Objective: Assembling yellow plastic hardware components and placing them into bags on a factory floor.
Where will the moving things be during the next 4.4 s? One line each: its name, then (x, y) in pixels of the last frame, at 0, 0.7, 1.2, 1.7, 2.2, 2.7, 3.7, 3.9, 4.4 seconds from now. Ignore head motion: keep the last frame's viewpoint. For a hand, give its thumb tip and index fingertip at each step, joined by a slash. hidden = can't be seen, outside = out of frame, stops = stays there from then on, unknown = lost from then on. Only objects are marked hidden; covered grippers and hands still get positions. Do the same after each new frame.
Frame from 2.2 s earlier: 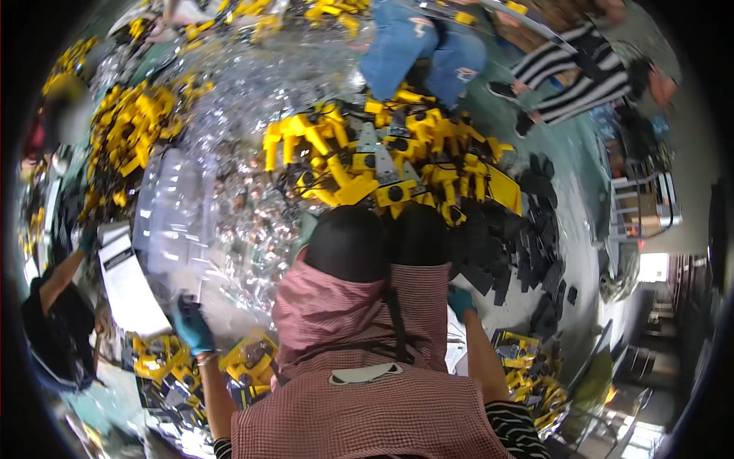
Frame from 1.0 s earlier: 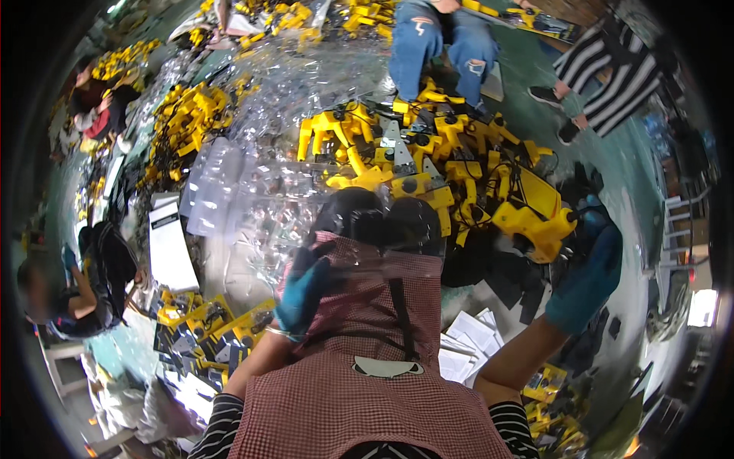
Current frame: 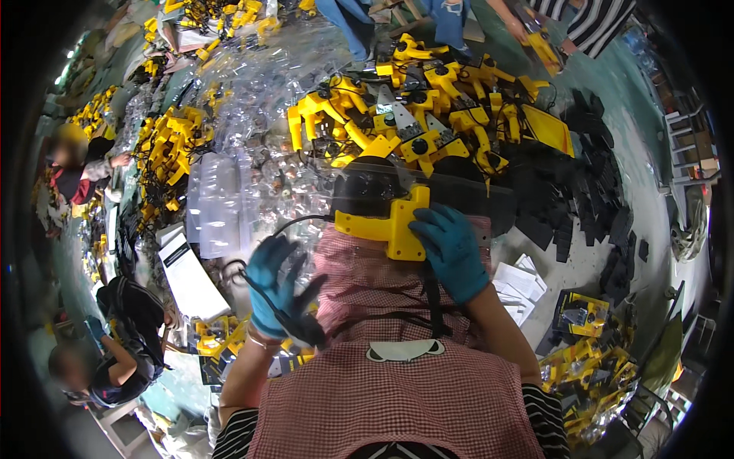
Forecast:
clear plastic blister tray: (415, 215) (425, 219) (424, 224) (419, 222) (409, 220) (435, 232) (421, 213) (459, 213) (459, 213)
yellow tool with metal plate and black cord: (399, 227) (408, 238) (413, 231) (405, 230) (402, 221) (431, 221) (404, 213) (385, 246) (385, 246)
small clear bag of parts: hidden hidden hidden hidden hidden hidden (294, 200) (329, 201) (364, 207)
left hand: (318, 273)/(310, 256) (384, 229)/(382, 234) (379, 253)/(385, 263) (327, 235)/(347, 225) (341, 240)/(315, 209) (337, 234)/(334, 216) (280, 219)/(272, 201) (325, 229)/(302, 181) (337, 208)/(342, 182)
right hand: (423, 239)/(417, 225) (404, 255)/(408, 220) (406, 289)/(394, 275) (422, 265)/(402, 248) (401, 253)/(383, 234) (408, 261)/(398, 242) (401, 247)/(383, 222) (349, 228)/(353, 177) (399, 187)/(388, 177)

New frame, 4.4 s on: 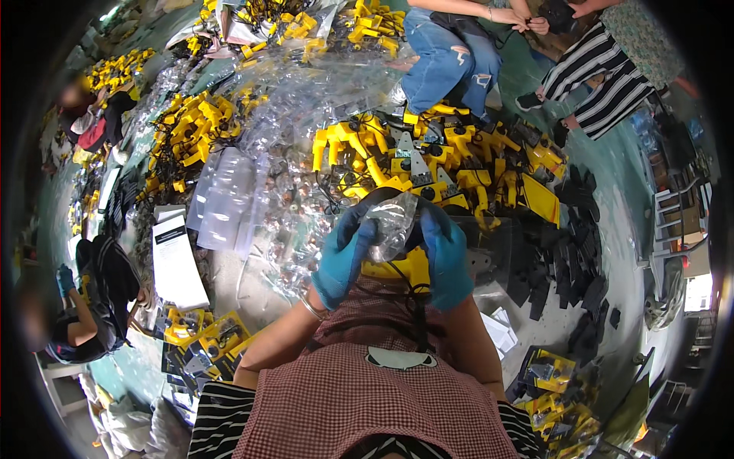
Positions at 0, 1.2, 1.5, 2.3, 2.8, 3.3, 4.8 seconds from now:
clear plastic blister tray: (473, 252) (473, 252) (473, 252) (427, 244) (428, 252) (435, 256) (430, 257)
yellow tool with metal plate and black cord: (411, 267) (411, 267) (411, 267) (418, 253) (431, 251) (438, 258) (435, 260)
small clear bag of parts: (390, 226) (391, 234) (389, 231) (351, 250) (368, 237) (380, 245) (375, 244)
left hand: (371, 220)/(375, 202) (378, 232)/(381, 203) (371, 232)/(373, 204) (335, 262)/(325, 237) (358, 234)/(354, 212) (372, 236)/(368, 223) (362, 259)/(357, 245)
right hand: (423, 216)/(412, 207) (395, 242)/(400, 215) (395, 237)/(402, 215) (402, 269)/(413, 236) (384, 267)/(385, 241) (391, 275)/(394, 245) (389, 268)/(386, 243)

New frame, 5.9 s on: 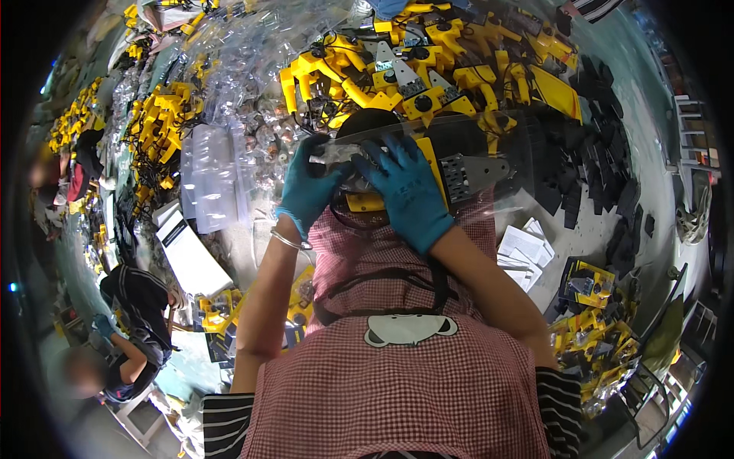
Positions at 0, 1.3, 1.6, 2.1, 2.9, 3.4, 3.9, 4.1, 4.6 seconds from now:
clear plastic blister tray: (430, 172) (439, 176) (413, 190) (426, 203) (408, 192) (417, 189) (401, 188) (400, 187) (416, 195)
yellow tool with metal plate and black cord: (434, 178) (418, 167) (381, 192) (405, 217) (386, 201) (397, 225) (366, 227) (365, 226) (382, 226)
small clear bag of parts: (350, 161) hidden hidden (342, 200) hidden hidden hidden hidden hidden
black ribbed plastic pad: hidden hidden hidden hidden (525, 164) (429, 193) (401, 192) (396, 193) (416, 195)
white printed backing card: hidden (517, 300) (517, 300) (517, 300) (517, 300) (517, 300) (517, 300) (494, 306) (532, 282)
left hand: (348, 171)/(326, 140) (368, 206)/(386, 169) (337, 190)/(352, 167) (362, 238)/(352, 198) (339, 197)/(360, 168) (366, 198)/(376, 165) (349, 220)/(349, 175) (344, 218)/(345, 174) (371, 212)/(373, 170)
right hand: (383, 188)/(362, 158) (404, 205)/(399, 179) (530, 211)/(544, 191) (498, 195)/(494, 194) (537, 178)/(545, 171) (431, 158)/(414, 141) (552, 249)/(559, 250) (508, 293)/(529, 298) (541, 284)/(546, 283)

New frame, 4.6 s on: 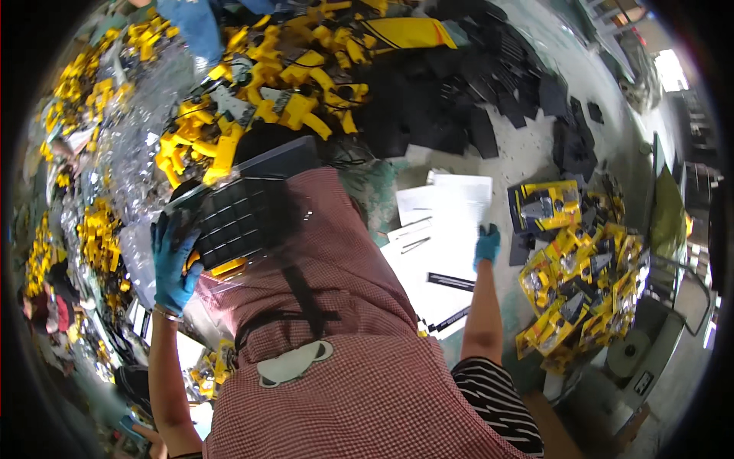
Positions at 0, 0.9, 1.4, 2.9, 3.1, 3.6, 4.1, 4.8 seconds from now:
clear plastic blister tray: (243, 224) (248, 239) (237, 227) (238, 242) (237, 242) (239, 238) (233, 242) (250, 232)
yellow tool with metal plate and black cord: (225, 266) (222, 280) (214, 265) (201, 263) (201, 265) (210, 261) (207, 276) (219, 251)
small clear bag of parts: hidden hidden hidden hidden hidden (187, 235) (192, 231) (199, 225)
black ribbed plastic pad: (243, 224) (236, 242) (237, 225) (230, 244) (229, 246) (240, 238) (232, 259) (252, 233)
white printed backing card: (458, 232) (313, 228) (216, 209) (318, 230) (305, 222) (317, 196) (309, 200) (320, 189)
left hand: (205, 261)/(197, 226) (223, 210)/(225, 187) (214, 191)/(213, 181) (234, 194)/(234, 183) (231, 196)/(230, 186) (161, 245)/(143, 227) (295, 170)/(289, 168) (181, 258)/(186, 245)
right hand: (482, 226)/(490, 222) (346, 188)/(370, 169) (334, 146)/(344, 121) (320, 203)/(358, 197) (321, 184)/(359, 177) (465, 124)/(466, 133) (324, 158)/(333, 142) (459, 132)/(450, 163)

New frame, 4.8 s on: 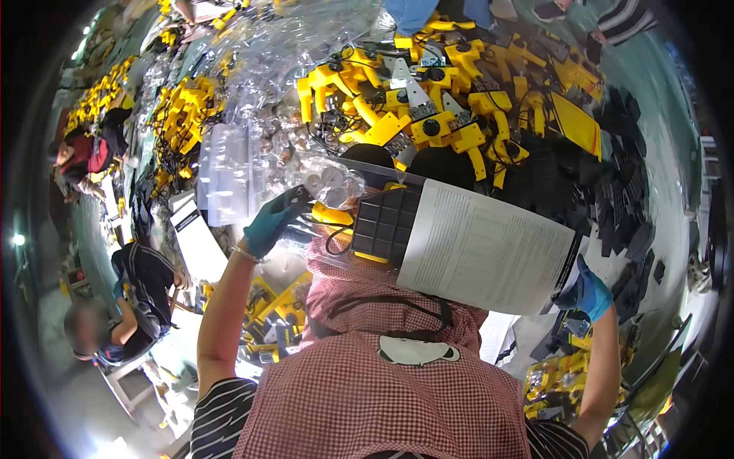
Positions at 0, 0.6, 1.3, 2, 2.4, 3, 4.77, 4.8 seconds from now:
clear plastic blister tray: (384, 224) (356, 222) (376, 233) (376, 237) (375, 232) (345, 219) (333, 222) (334, 222)
yellow tool with metal plate and black cord: (342, 220) (345, 228) (374, 248) (368, 250) (371, 251) hidden hidden hidden
small clear bag of parts: (335, 184) (339, 185) (365, 213) (371, 221) (370, 216) hidden hidden hidden
white printed backing card: (491, 249) (468, 233) (493, 238) (493, 242) (492, 247) (472, 244) (461, 230) (459, 229)
left hand: (300, 204)/(305, 190) (307, 210)/(308, 197) (336, 209)/(331, 202) (347, 225)/(360, 214) (366, 261)/(381, 232) (348, 236)/(352, 214) (332, 235)/(322, 188) (332, 239)/(322, 191)
right hand: (579, 253)/(556, 267) (567, 242)/(550, 255) (576, 229)/(565, 248) (577, 234)/(564, 254) (575, 237)/(561, 257) (567, 237)/(553, 250) (556, 205)/(547, 223) (555, 202)/(546, 218)

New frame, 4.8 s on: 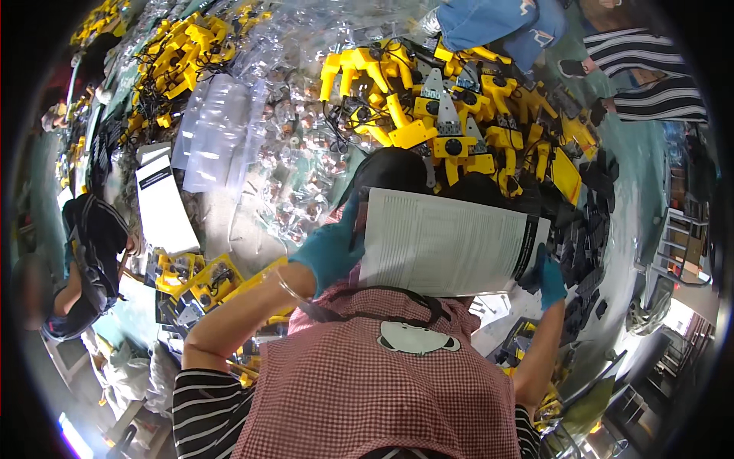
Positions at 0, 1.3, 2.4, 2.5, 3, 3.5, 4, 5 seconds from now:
clear plastic blister tray: (360, 224) (390, 225) (391, 224) (392, 224) (367, 212) (369, 220) (375, 235) (385, 229)
yellow tool with metal plate and black cord: hidden (387, 246) hidden hidden (369, 236) (375, 245) (382, 253) (380, 251)
small clear bag of parts: hidden (391, 216) (389, 213) (391, 213) (364, 200) (370, 209) (379, 215) (385, 210)
white printed backing card: (451, 244) (485, 250) (479, 233) (479, 234) (468, 220) (471, 230) (480, 237) (486, 239)
left hand: (354, 241)/(354, 188) (374, 205)/(360, 202) (377, 232)/(378, 201) (381, 232)/(382, 203) (351, 202)/(341, 187) (363, 209)/(353, 188) (370, 246)/(361, 229) (371, 234)/(348, 195)
right hand: (543, 240)/(529, 250) (432, 241)/(433, 219) (407, 228)/(423, 199) (414, 225)/(427, 200) (393, 230)/(387, 214) (391, 243)/(390, 224) (397, 248)/(398, 224) (407, 261)/(400, 232)

